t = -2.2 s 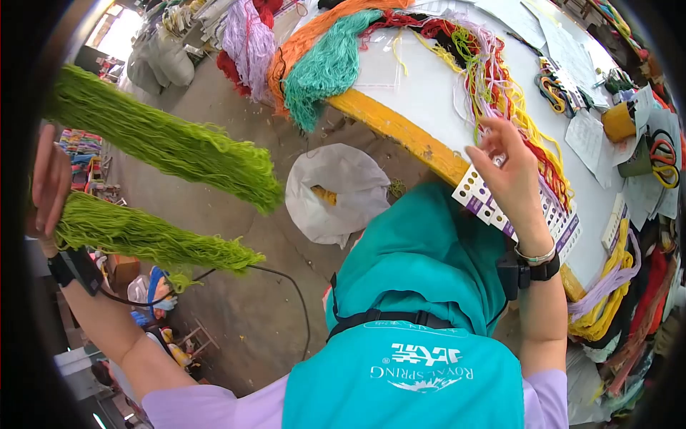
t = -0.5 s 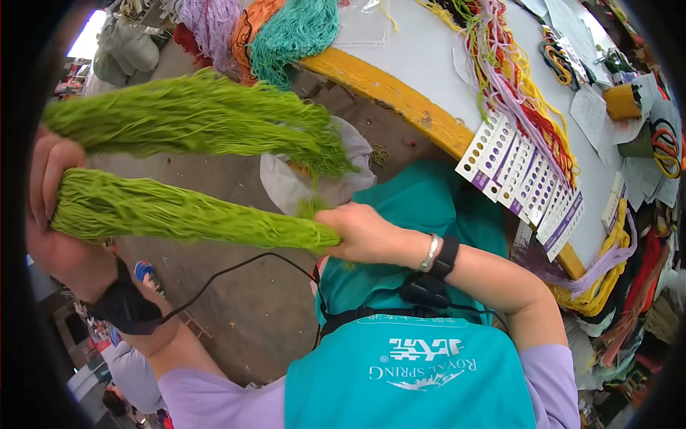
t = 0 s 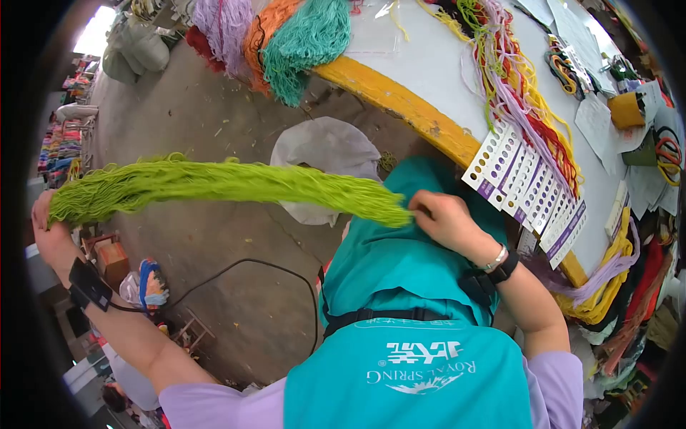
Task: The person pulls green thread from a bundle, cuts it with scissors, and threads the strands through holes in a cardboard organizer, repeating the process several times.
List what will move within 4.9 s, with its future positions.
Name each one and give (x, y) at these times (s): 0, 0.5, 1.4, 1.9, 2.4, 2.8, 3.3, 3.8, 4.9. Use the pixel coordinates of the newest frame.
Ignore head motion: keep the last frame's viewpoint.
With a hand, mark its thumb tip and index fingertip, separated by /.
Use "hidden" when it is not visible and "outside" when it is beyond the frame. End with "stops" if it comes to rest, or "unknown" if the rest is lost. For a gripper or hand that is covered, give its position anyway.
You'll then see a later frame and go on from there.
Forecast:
large green thread bundle: (204, 182) (155, 266) (270, 227) (272, 232) (277, 241) (266, 230) (255, 235) (189, 233) (587, 192)
small tangle of green thread: (386, 164) (386, 164) (386, 164) (390, 161) (394, 159) (386, 156) (390, 153) (335, 104) (598, 117)
right hand: (417, 215)/(416, 207) (431, 231)/(429, 229) (371, 158)/(373, 157) (365, 155)/(368, 152) (378, 156)/(385, 155) (370, 156)/(377, 158) (374, 143)/(376, 146) (304, 59)/(308, 56) (653, 174)/(653, 173)

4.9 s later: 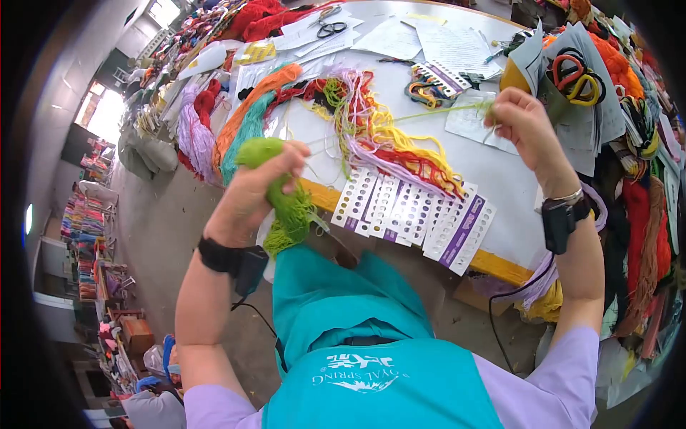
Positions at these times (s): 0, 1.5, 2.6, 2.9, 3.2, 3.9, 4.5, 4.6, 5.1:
large green thread bundle: (279, 188) (276, 184) (295, 180) (291, 179) (267, 188) (215, 213) (304, 177) (306, 176) (313, 172)
length of green thread strands: hidden hidden (317, 164) (316, 164) (320, 151) (609, 211) (415, 175) (417, 176) (430, 181)
left hand: (296, 154)/(300, 159) (275, 157)/(313, 159) (299, 162)/(328, 158) (301, 166)/(325, 162) (265, 157)/(267, 165) (162, 189)/(168, 180) (335, 180)/(340, 178) (337, 176)/(340, 179) (344, 169)/(354, 170)
right hand: (493, 109)/(494, 110) (289, 182)/(292, 180) (320, 177)/(322, 175) (321, 178)/(325, 178) (372, 128)/(362, 133) unknown

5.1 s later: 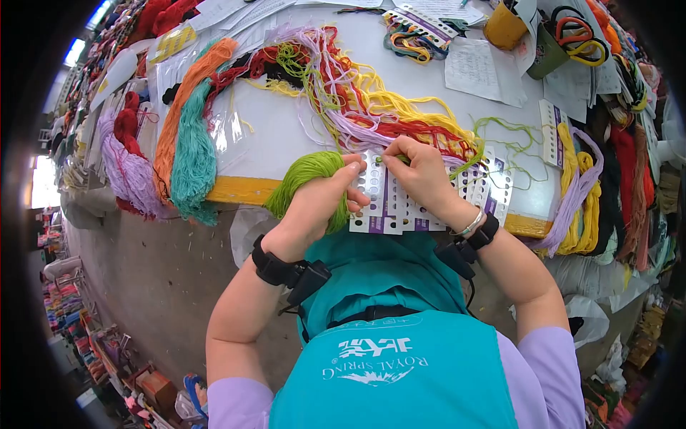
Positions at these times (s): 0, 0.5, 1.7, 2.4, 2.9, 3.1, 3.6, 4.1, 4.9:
large green thread bundle: (311, 177) (312, 170) (313, 166) (215, 179) (276, 173) (314, 189) (322, 204) stops
length of green thread strands: (469, 161) (470, 160) (467, 159) (278, 124) (254, 105) (255, 122) stops
white and purple thread organizer card: (369, 193) (369, 192) (370, 197) (368, 194) (365, 201) (377, 232) stops
left hand: (356, 164)/(363, 160) (366, 159)/(369, 155) (370, 164)/(373, 171) (184, 95)/(178, 104) (259, 115)/(304, 98) (315, 143)/(361, 128) (347, 177)/(383, 161) (364, 193)/(368, 162) (369, 193)/(366, 156)
right hand: (388, 158)/(389, 156) (388, 157)/(389, 153) (370, 153)/(382, 151) (380, 162)/(382, 152) (375, 168)/(374, 155) (356, 180)/(353, 176) (371, 198)/(370, 196) (388, 194)/(387, 196) (384, 193)/(382, 194)

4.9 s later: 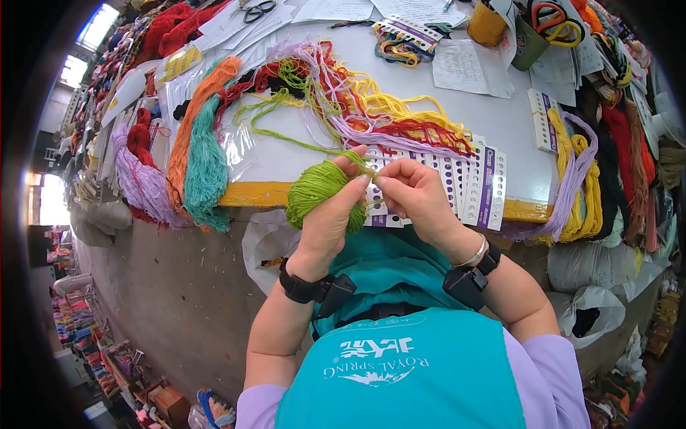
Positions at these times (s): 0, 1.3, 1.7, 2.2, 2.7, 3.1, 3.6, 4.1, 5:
large green thread bundle: (322, 191) (212, 240) (194, 250) (217, 227) (204, 221) (191, 225) (184, 221) (211, 215) (250, 221)
length of green thread strands: (362, 165) (515, 172) (562, 175) (528, 170) (454, 158) (436, 170) (440, 167) (441, 154) (451, 142)
left hand: (366, 179)/(362, 148) (141, 235)/(143, 240) (135, 242)/(136, 245) (156, 203)/(161, 200) (137, 193)/(147, 179) (117, 192)/(126, 175) (124, 194)/(132, 180) (212, 193)/(224, 199) (270, 217)/(281, 218)
right hand: (381, 179)/(379, 181) (639, 124)/(640, 132) unknown

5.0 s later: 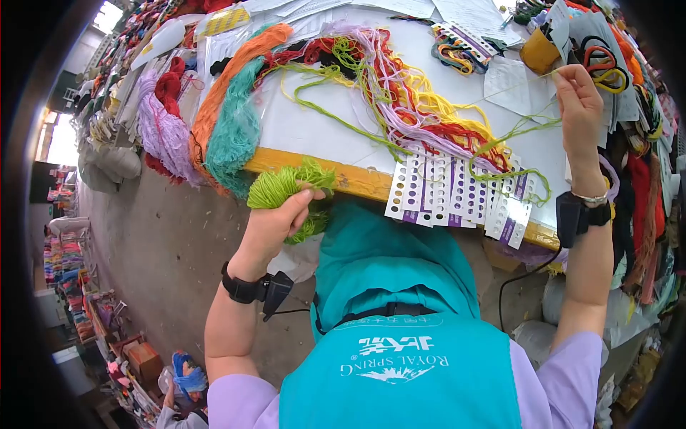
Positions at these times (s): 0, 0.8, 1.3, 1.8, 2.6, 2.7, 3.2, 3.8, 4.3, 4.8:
large green thread bundle: (284, 190) (244, 172) (268, 169) (293, 177) (295, 174) (274, 171) (194, 157) (209, 144) (202, 148) (163, 178)
length of green thread strands: (498, 156) (493, 161) (558, 183) (558, 183) (558, 183) (558, 183) (558, 158) (557, 160) (542, 151) (524, 141)
left hand: (307, 190)/(317, 194) (209, 153)/(238, 148) (261, 124)/(294, 131) (298, 153)/(320, 146) (261, 131)/(287, 132) (238, 120)/(264, 115) (145, 102)/(161, 94) (154, 89)/(167, 82) (156, 102)/(172, 94) (106, 153)/(119, 144)
right hand: (559, 72)/(559, 76) (482, 86)/(489, 89) (363, 109)/(352, 95) (406, 112)/(396, 109) (438, 97)/(437, 89) (464, 100)/(469, 94) (617, 104)/(624, 115) (586, 110)/(591, 123) (485, 104)/(482, 100) (271, 156)/(275, 158)

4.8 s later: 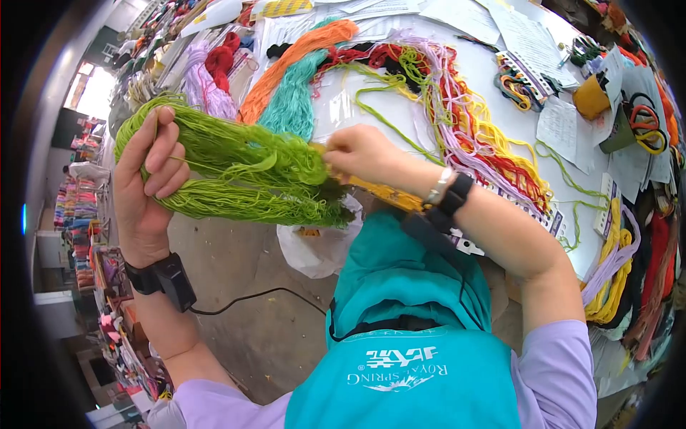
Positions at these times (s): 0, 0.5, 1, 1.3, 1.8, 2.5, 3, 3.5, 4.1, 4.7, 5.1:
large green thread bundle: (220, 161) (244, 197) (252, 215) (237, 225) (227, 224) (252, 212) (238, 235) (202, 220) (280, 211) (234, 230) (201, 218)
left hand: (154, 120)/(173, 114) (204, 164)/(220, 167) (181, 198)/(186, 204) (147, 219)/(152, 218) (157, 191)/(171, 175) (159, 223)/(228, 193) (158, 220)/(226, 201) (103, 191)/(127, 162) (286, 188)/(310, 176) (151, 199)/(200, 134) (67, 186)/(78, 158)
right hand: (332, 157)/(334, 160) (507, 75)/(495, 96) (599, 86)/(601, 103) (625, 111)/(622, 125) (571, 128)/(570, 125) (362, 211)/(342, 139) (318, 263)/(268, 256) (385, 242)/(382, 232) (329, 192)/(327, 182) (307, 255)/(288, 221) (368, 244)/(373, 239)

